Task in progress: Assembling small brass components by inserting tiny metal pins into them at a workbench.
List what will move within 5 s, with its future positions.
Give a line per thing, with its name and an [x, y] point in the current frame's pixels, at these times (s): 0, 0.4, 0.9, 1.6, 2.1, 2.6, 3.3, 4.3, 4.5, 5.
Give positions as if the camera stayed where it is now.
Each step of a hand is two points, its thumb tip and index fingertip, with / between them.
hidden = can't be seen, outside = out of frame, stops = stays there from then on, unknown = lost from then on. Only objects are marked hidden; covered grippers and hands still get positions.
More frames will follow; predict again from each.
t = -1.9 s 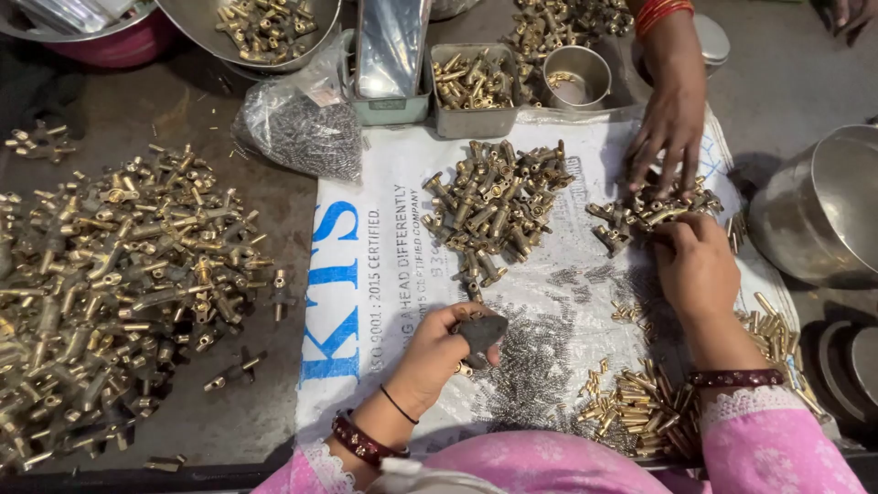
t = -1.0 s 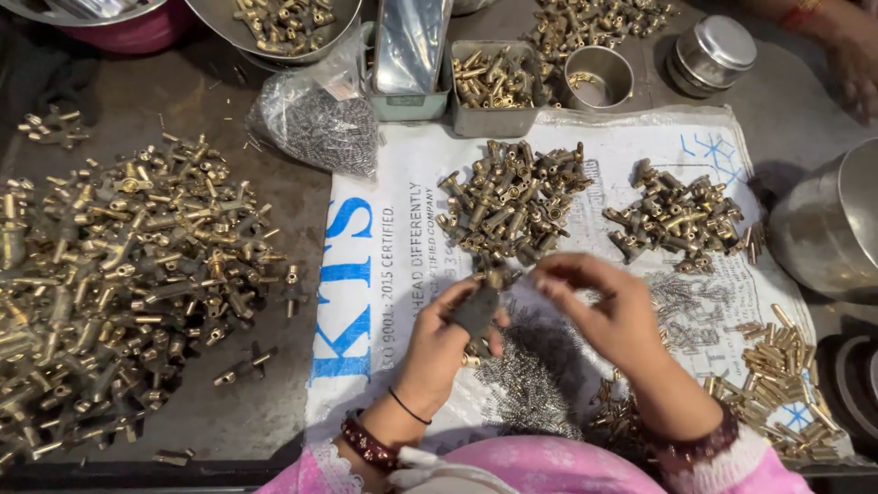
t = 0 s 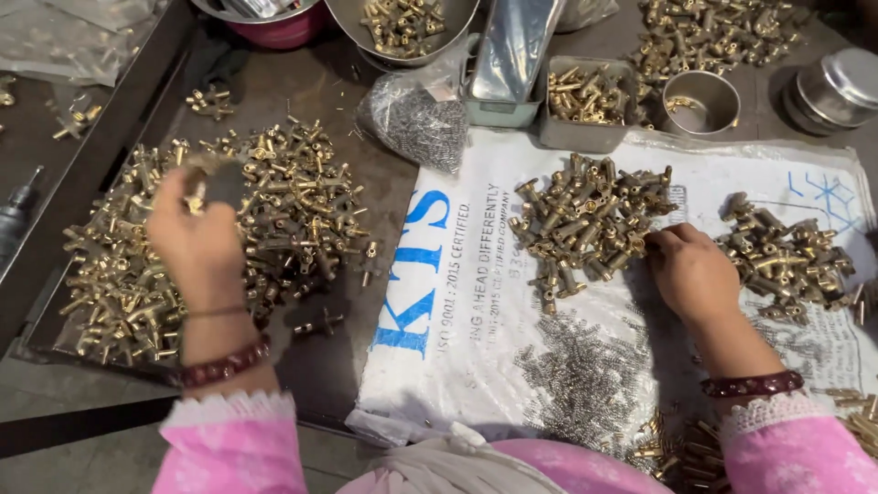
brass T-shaped fitting: [206, 165] [504, 276] [614, 382] [595, 362] [607, 405] [605, 465] [568, 356] [573, 345] [558, 326] hidden
brass T-shaped fitting: hidden hidden hidden hidden hidden hidden hidden [638, 240] [638, 237] [576, 322]
left hand: [228, 186]/[224, 159] [503, 315]/[516, 271] [606, 405]/[628, 381] [594, 390]/[622, 378] [588, 436]/[617, 416] [602, 445]/[618, 456] [586, 327]/[594, 356] [585, 304]/[593, 340] [576, 283]/[570, 325] [579, 350]/[604, 337]
right hand: [652, 249]/[646, 236] [670, 267]/[663, 250] [643, 395]/[646, 379] [752, 425]/[767, 415] [665, 416]/[642, 394] [627, 469]/[620, 456] [696, 344]/[704, 331] [626, 308]/[630, 295] [649, 253]/[655, 239] [632, 276]/[639, 252]

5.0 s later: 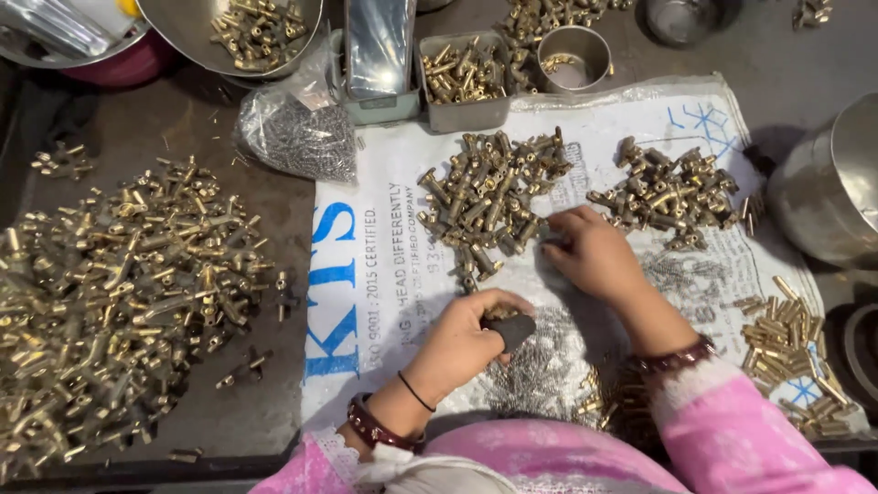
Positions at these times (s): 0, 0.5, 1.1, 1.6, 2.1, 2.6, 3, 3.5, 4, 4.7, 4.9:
brass T-shaped fitting: hidden hidden hidden hidden hidden hidden [510, 367] [492, 347] [494, 354] stops
brass T-shaped fitting: [499, 314] [498, 304] [524, 319] [490, 292] [524, 321] [529, 332] [532, 350] [504, 319] [510, 327] stops
left hand: [511, 339]/[532, 320] [507, 327]/[518, 313] [530, 345]/[543, 316] [494, 315]/[515, 281] [521, 349]/[545, 322] [542, 358]/[547, 346] [539, 351]/[549, 352] [497, 281]/[518, 324] [502, 283]/[524, 333] [492, 295]/[517, 330] [497, 294]/[524, 332]
right hand: [549, 249]/[551, 223] [563, 238]/[569, 226] [553, 326]/[550, 313] [758, 310]/[759, 290] [566, 318]/[555, 302] [554, 323]/[548, 311] [550, 339]/[543, 321] [626, 307]/[626, 295] [567, 307]/[560, 292] [553, 326]/[549, 320] [547, 328]/[539, 315]

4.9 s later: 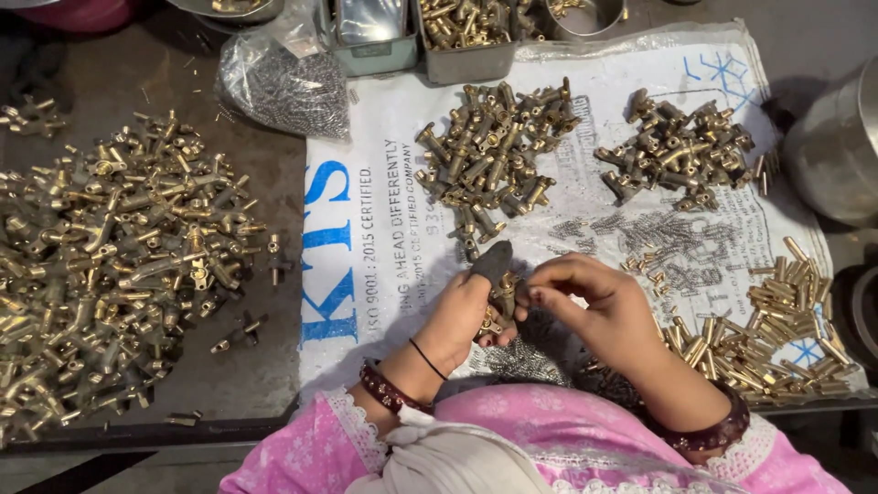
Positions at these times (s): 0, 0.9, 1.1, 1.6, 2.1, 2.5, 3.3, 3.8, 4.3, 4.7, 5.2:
brass T-shaped fitting: [490, 324] [488, 326] [485, 328] [477, 316] [470, 305] [464, 296] [501, 327] [499, 331] [494, 326] [478, 320] hidden
brass T-shaped fitting: [505, 295] [508, 294] [506, 294] [523, 307] [486, 278] [476, 267] [520, 294] [517, 305] hidden hidden hidden
brass T-shaped fitting: hidden hidden hidden hidden hidden hidden [536, 188] [536, 188] [539, 193] [506, 241] [521, 290]
left hand: [496, 261]/[522, 299] [493, 260]/[528, 292] [490, 250]/[527, 294] [543, 330]/[521, 291] [491, 251]/[503, 270] [472, 235]/[493, 272] [514, 248]/[535, 301] [507, 273]/[529, 300] [517, 277]/[512, 312] [492, 278]/[511, 261] [529, 312]/[545, 297]
right hand: [547, 294]/[539, 282] [544, 297]/[542, 286] [545, 298]/[541, 285] [542, 316]/[525, 299] [606, 33]/outside [772, 205]/[764, 188] [597, 269]/[594, 251] [539, 305]/[543, 290] [557, 203]/[560, 193] [554, 232]/[544, 212] [554, 243]/[552, 235]

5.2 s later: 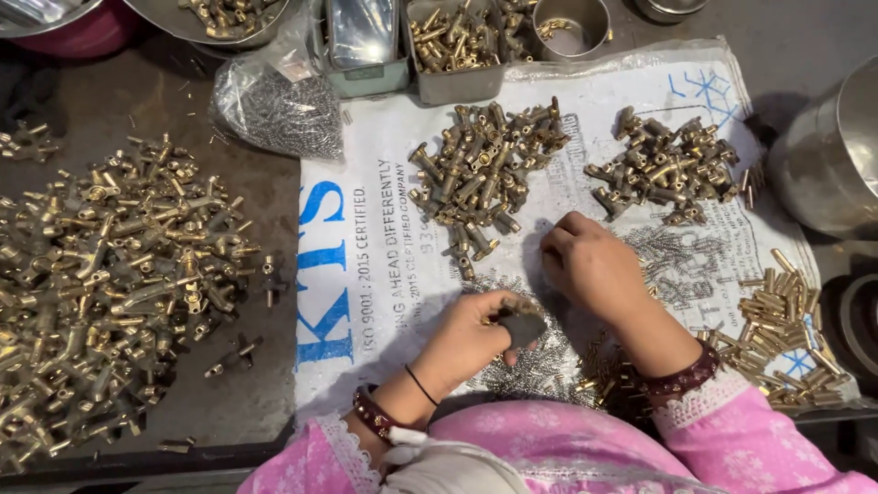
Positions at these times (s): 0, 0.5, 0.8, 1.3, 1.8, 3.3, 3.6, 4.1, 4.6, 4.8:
brass T-shaped fitting: [516, 307] [501, 314] [501, 300] [523, 309] [522, 320] [501, 313] [500, 319] hidden hidden hidden
brass T-shaped fitting: hidden hidden hidden hidden hidden [512, 216] [512, 216] [526, 215] [493, 245] [346, 207]
left hand: [524, 327]/[541, 311] [517, 332]/[531, 311] [515, 324]/[522, 311] [532, 327]/[550, 309] [527, 346]/[543, 323] [492, 281]/[517, 297] [490, 289]/[516, 290] [75, 235]/[34, 218] [471, 271]/[496, 232] [383, 210]/[383, 167]
right hand: [549, 255]/[547, 247] [542, 307]/[538, 297] [701, 232]/[710, 212] [601, 270]/[589, 247] [552, 307]/[546, 284] [527, 317]/[527, 303] [527, 327]/[527, 313] [530, 228]/[536, 207] [579, 231]/[572, 218] [503, 286]/[494, 270]

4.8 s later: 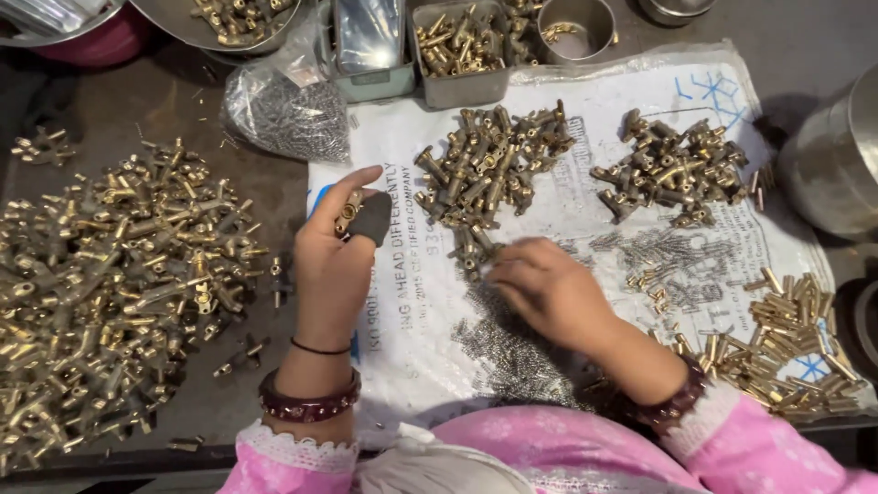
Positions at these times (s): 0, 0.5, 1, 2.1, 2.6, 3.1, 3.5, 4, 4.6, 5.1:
brass T-shaped fitting: [350, 211] [356, 236] [501, 313] [523, 296] [546, 311] [540, 318] [539, 316] [539, 340] [512, 324] [517, 308]
short brass pin: hidden hidden hidden hidden [561, 292] [547, 308] [550, 306] hidden hidden hidden
left hand: [385, 214]/[385, 173] [368, 263]/[385, 228] [495, 335]/[505, 308] [523, 325]/[552, 300] [534, 340]/[560, 316] [543, 344]/[557, 330] [532, 346]/[555, 330] [540, 324]/[551, 334] [518, 299]/[532, 314] [505, 273]/[530, 311]
right hand: [502, 291]/[493, 276] [459, 284]/[457, 271] [542, 299]/[534, 281] [768, 267]/[777, 259] [582, 291]/[570, 275] [569, 309]/[557, 294] [567, 310]/[558, 294] [555, 336]/[553, 292] [633, 280]/[637, 267] [548, 317]/[545, 301]

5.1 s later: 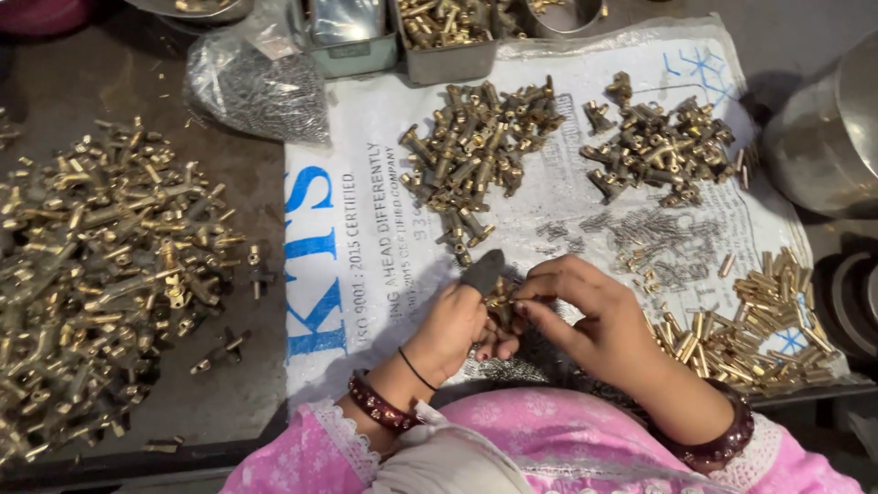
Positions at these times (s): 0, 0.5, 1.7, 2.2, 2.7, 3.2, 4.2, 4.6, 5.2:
brass T-shaped fitting: hidden hidden [438, 258] [486, 271] [474, 275] [527, 295] [517, 333] [491, 322] [491, 300]
left hand: [487, 265]/[515, 304] [497, 286]/[520, 299] [445, 283]/[461, 264] [490, 295]/[498, 274] [480, 301]/[485, 274] [521, 327]/[550, 296] [530, 313]/[542, 317] [505, 287]/[521, 310] [477, 261]/[508, 295]
right hand: [534, 311]/[530, 295] [525, 325]/[525, 308] [502, 263]/[492, 255] [508, 268]/[498, 250] [641, 232]/[641, 218] [755, 229]/[760, 221] [549, 319]/[544, 272] [634, 257]/[629, 243] [522, 304]/[518, 288]

